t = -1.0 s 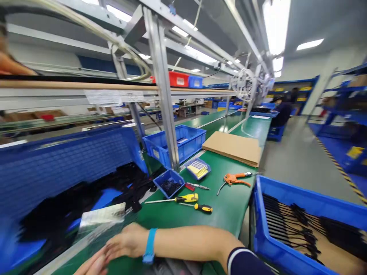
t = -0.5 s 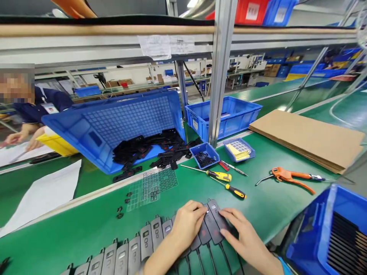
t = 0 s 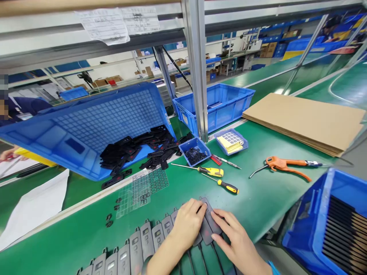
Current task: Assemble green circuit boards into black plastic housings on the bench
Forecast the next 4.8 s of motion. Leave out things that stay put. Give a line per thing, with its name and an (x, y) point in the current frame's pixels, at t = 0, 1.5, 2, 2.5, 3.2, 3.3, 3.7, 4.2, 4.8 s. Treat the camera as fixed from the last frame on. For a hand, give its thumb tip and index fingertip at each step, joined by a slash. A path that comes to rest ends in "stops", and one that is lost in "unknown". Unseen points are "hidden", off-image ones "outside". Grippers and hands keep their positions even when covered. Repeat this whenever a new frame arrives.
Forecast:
bunch of black cabled housings: (192, 225) (168, 231) hidden hidden (190, 231) (193, 228) (188, 221) (176, 236) (175, 237)
bunch of black cabled housings: (114, 262) outside outside outside outside stops
left hand: (204, 211)/(206, 206) outside (123, 267)/(113, 251) outside/(126, 262) (198, 223)/(201, 198) (193, 219)/(197, 198) (185, 222)/(190, 199) (174, 246)/(176, 211) (166, 262)/(165, 221)

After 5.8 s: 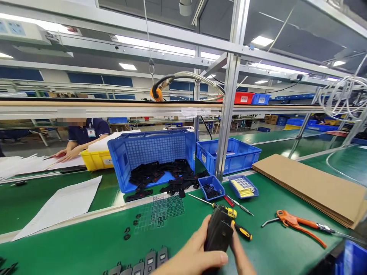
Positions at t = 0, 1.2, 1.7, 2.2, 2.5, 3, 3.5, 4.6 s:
bunch of black cabled housings: (218, 233) outside outside hidden hidden hidden hidden hidden
bunch of black cabled housings: (140, 267) hidden hidden outside outside outside outside outside
right hand: (230, 255)/(244, 223) outside outside unknown

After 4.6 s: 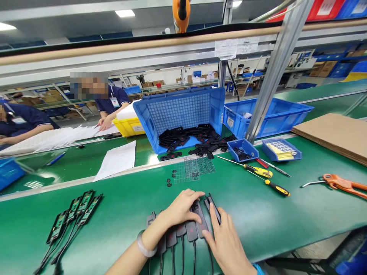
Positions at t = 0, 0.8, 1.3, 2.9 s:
bunch of black cabled housings: (186, 224) (189, 222) (189, 225) (222, 209)
left hand: (205, 227)/(206, 196) (188, 238)/(191, 201) (176, 246)/(180, 206) (223, 232)/(220, 187)
right hand: (209, 226)/(210, 204) (193, 235)/(200, 206) (192, 242)/(200, 206) (241, 214)/(235, 186)

